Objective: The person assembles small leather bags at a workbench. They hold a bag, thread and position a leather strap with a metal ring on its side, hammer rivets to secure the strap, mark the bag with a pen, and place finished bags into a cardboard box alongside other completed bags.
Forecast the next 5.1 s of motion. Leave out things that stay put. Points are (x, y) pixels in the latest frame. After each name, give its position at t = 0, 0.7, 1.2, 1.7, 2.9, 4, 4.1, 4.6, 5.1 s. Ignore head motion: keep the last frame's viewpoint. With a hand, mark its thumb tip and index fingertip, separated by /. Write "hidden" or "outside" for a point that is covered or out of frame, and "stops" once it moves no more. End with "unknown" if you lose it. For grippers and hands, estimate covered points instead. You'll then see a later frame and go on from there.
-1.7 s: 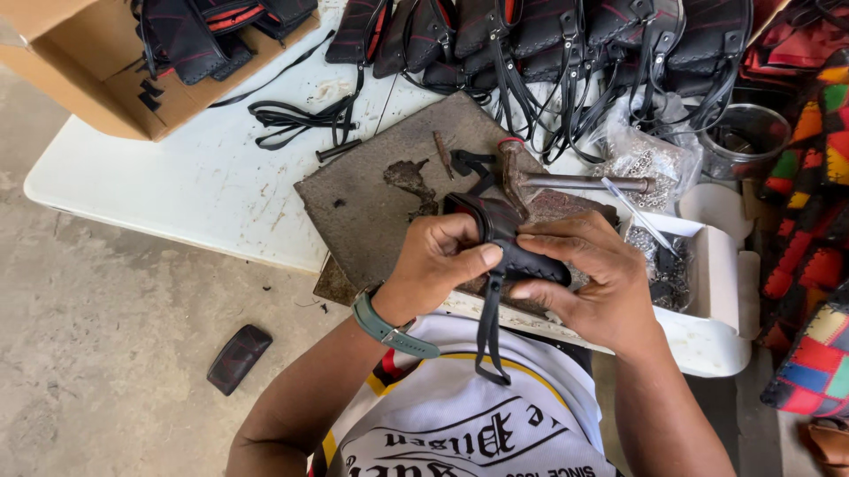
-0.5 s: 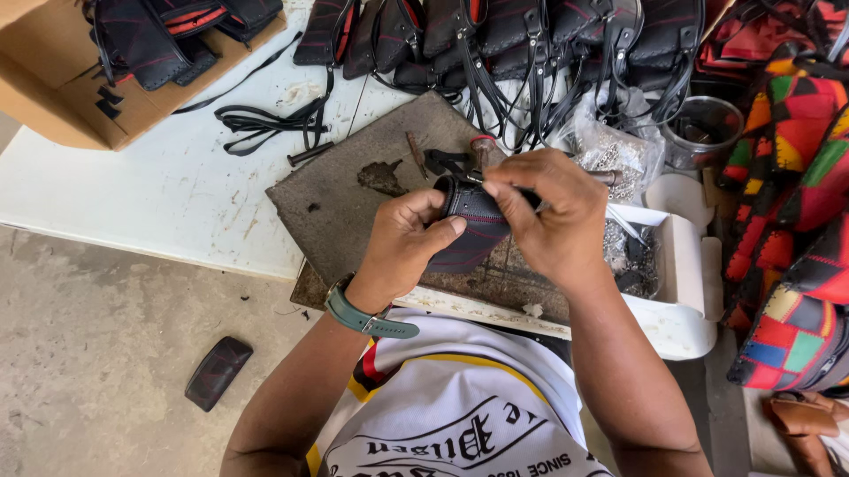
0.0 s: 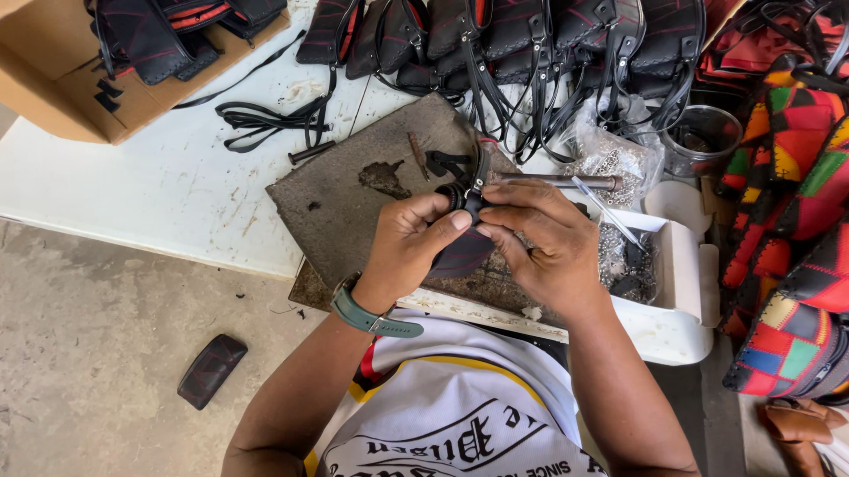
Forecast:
black leather pouch with wrist strap: (464, 241) (468, 240) (482, 221) (473, 212) (486, 211) (510, 214) (514, 211) (500, 247) (502, 318)
left hand: (464, 218)/(460, 229) (440, 229)/(440, 231) (459, 210)/(448, 227) (456, 193)/(443, 215) (468, 202)/(466, 210) (497, 245)/(492, 234) (500, 249)/(496, 236) (546, 308)/(552, 292) (470, 321)/(455, 312)
right hand: (480, 230)/(484, 211) (641, 266)/(640, 269) (613, 261)/(621, 262) (627, 251)/(623, 257) (578, 223)/(584, 221) (509, 243)/(545, 226) (514, 240)/(559, 215) (561, 283)/(581, 245) (514, 378)/(525, 299)

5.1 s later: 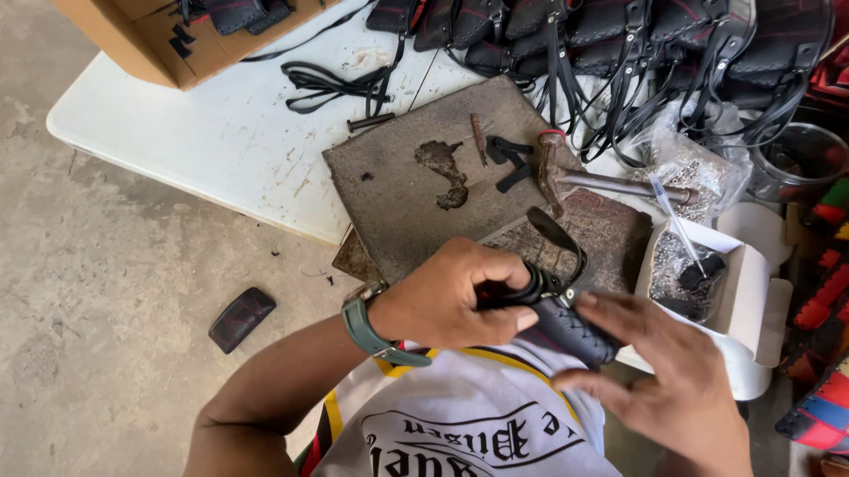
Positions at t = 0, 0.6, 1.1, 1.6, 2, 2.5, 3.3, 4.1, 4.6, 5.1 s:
black leather pouch with wrist strap: (557, 325) (468, 336) (416, 353) (413, 350) (430, 308) (425, 334) (422, 343) (377, 308) (380, 323) (373, 314)
metal rivet punch: (370, 122) (370, 122) (370, 122) (370, 122) (370, 122) (371, 113) (401, 143) (375, 165) (379, 255) (377, 212)
worn grey work board: (438, 179) (438, 179) (445, 167) (451, 179) (451, 179) (451, 179) (444, 150) (426, 160) stops
left hand: (524, 323)/(509, 311) (415, 249)/(416, 234) (393, 221)/(404, 209) (351, 108)/(352, 95) (352, 112)/(350, 105) (352, 120)/(354, 109) (400, 159)/(393, 151) (384, 181)/(376, 176) (391, 257)/(389, 262) (391, 210)/(387, 218)
right hand: (558, 388)/(585, 309) (507, 380)/(535, 324) (448, 396)/(467, 348) (448, 392)/(468, 347) (461, 327)/(474, 333) (462, 375)/(479, 342) (466, 370)/(486, 330) (403, 342)/(403, 313) (413, 355)/(412, 321) (400, 350)/(402, 316)

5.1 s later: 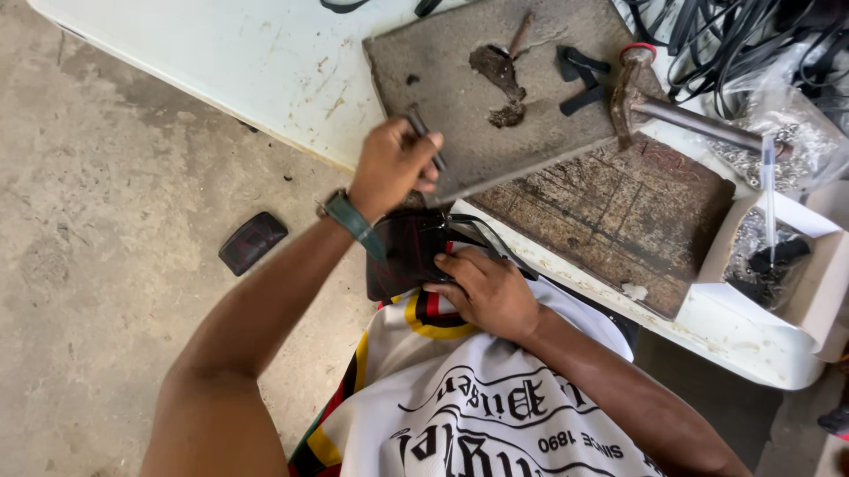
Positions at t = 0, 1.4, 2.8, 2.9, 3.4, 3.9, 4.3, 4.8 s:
black leather pouch with wrist strap: (409, 254) (433, 279) (403, 246) (401, 250) (417, 253) (422, 250) (427, 254) (428, 247)
claw hammer with metal handle: (683, 121) (683, 121) (683, 121) (683, 121) (683, 121) (669, 124) (797, 41) (840, 153)
metal rivet punch: (426, 140) (364, 225) (384, 166) (394, 184) (414, 207) (408, 199) (426, 216) (428, 209)
left hand: (439, 139)/(431, 149) (402, 224)/(368, 241) (401, 190)/(391, 178) (411, 199)/(402, 185) (421, 226)/(418, 210) (420, 223)/(416, 207) (428, 231)/(424, 216) (429, 226)/(425, 208)
right hand: (434, 294)/(441, 261) (463, 320)/(474, 282) (444, 277)/(430, 242) (449, 275)/(428, 239) (441, 282)/(437, 241) (664, 139)/(683, 121) (736, 69)/(743, 49) (822, 134)/outside

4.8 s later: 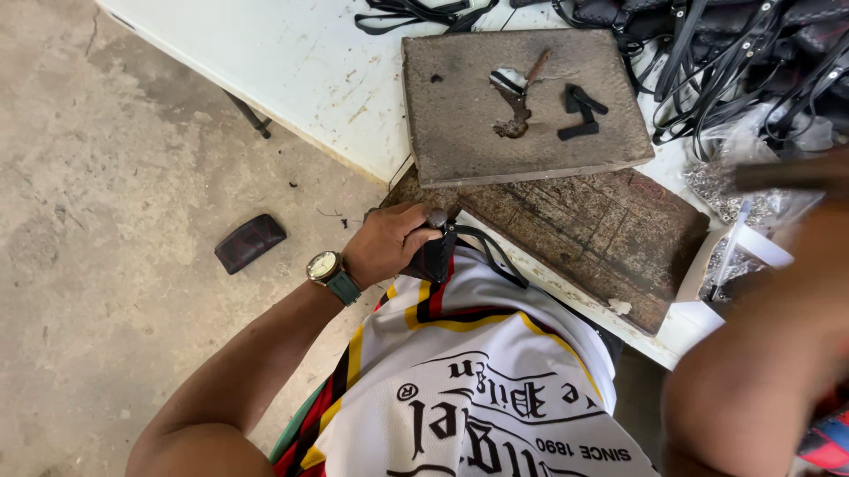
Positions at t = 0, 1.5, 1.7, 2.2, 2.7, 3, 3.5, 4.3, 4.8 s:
claw hammer with metal handle: (789, 175) (626, 212) (626, 212) (626, 212) (626, 212) (626, 212) (626, 212) (498, 203) (553, 158)
metal rivet punch: (436, 219) (427, 218) (422, 216) (314, 170) (423, 183) (424, 215) (426, 223) (410, 217) (420, 222)
left hand: (435, 235)/(432, 218) (430, 228)/(438, 218) (421, 219)/(432, 210) (331, 187)/(333, 174) (435, 198)/(432, 192) (433, 232)/(429, 221) (433, 238)/(434, 223) (423, 233)/(425, 222) (427, 235)/(429, 222)
right hand: (776, 160)/(798, 112) (443, 319)/(449, 267) (434, 299)/(447, 257) (440, 302)/(424, 270) (426, 298)/(410, 267) (424, 297)/(406, 268) (442, 300)/(425, 261) (529, 216)/(517, 190) (589, 188)/(586, 198)

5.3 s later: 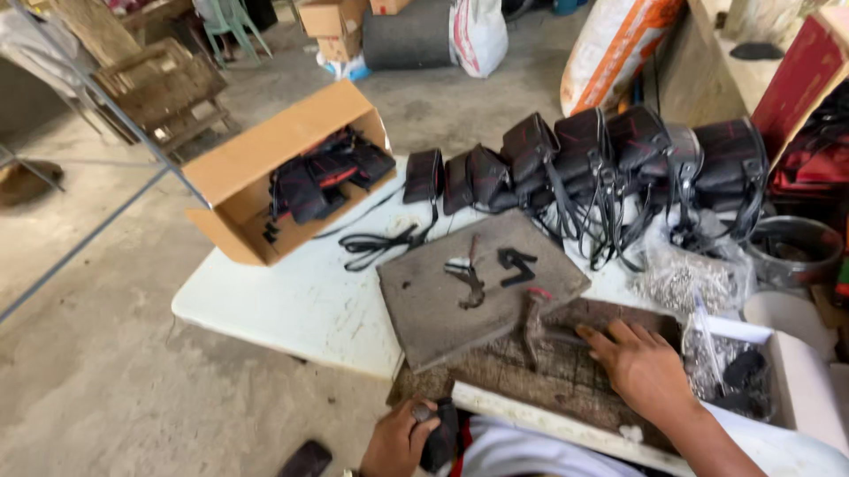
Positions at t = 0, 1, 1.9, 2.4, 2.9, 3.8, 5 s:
black leather pouch with wrist strap: (440, 435) (472, 460) (505, 330) (485, 322) (467, 318) (464, 158) (443, 176)
metal rivet punch: (422, 413) (435, 301) (457, 276) stops
left hand: (433, 415)/(431, 403) (431, 316)/(425, 315) (456, 326)/(460, 303) (431, 326)/(434, 305) (425, 323)/(425, 302) (420, 333)/(425, 333) (402, 315)/(405, 310)
right hand: (595, 351)/(577, 318) (528, 460)/(534, 431) (567, 356)/(572, 325) (618, 302)/(618, 306) (604, 335)/(608, 328) (501, 204)/(514, 197) (461, 234)/(459, 204)

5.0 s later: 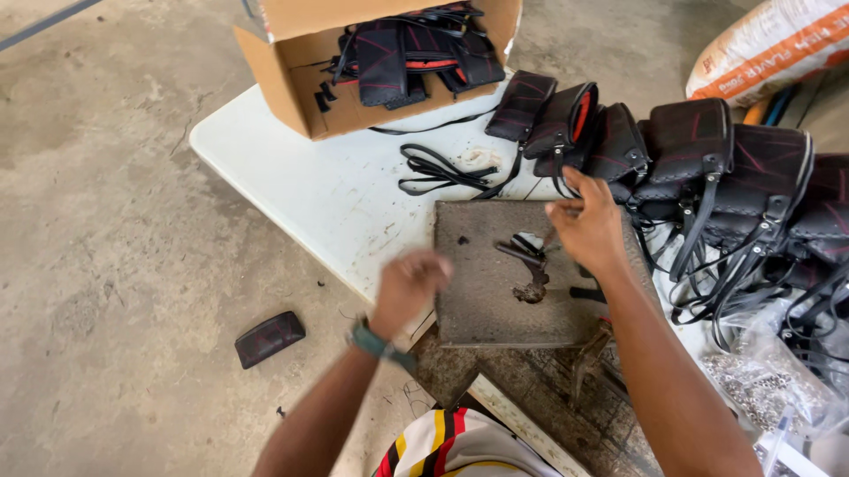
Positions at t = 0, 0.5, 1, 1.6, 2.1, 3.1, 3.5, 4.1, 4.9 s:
black zip pouch with red lining: (269, 339) (269, 339) (269, 339) (269, 339) (269, 339) (261, 343) (266, 322) (345, 220) (595, 317)
left hand: (447, 266)/(451, 263) (315, 67)/(278, 70) (296, 167)/(256, 146) (351, 346)/(348, 346) (308, 329)/(306, 330) (293, 333)/(275, 315) (307, 335)/(298, 338) (376, 295)/(383, 282) (445, 151)/(422, 123)
right hand: (551, 207)/(566, 169) (536, 261)/(545, 221) (468, 273)/(463, 234) (384, 337)/(366, 306) (360, 307)/(335, 283) (364, 301)/(351, 278) (358, 312)/(339, 282) (378, 262)/(391, 200) (619, 344)/(616, 311)

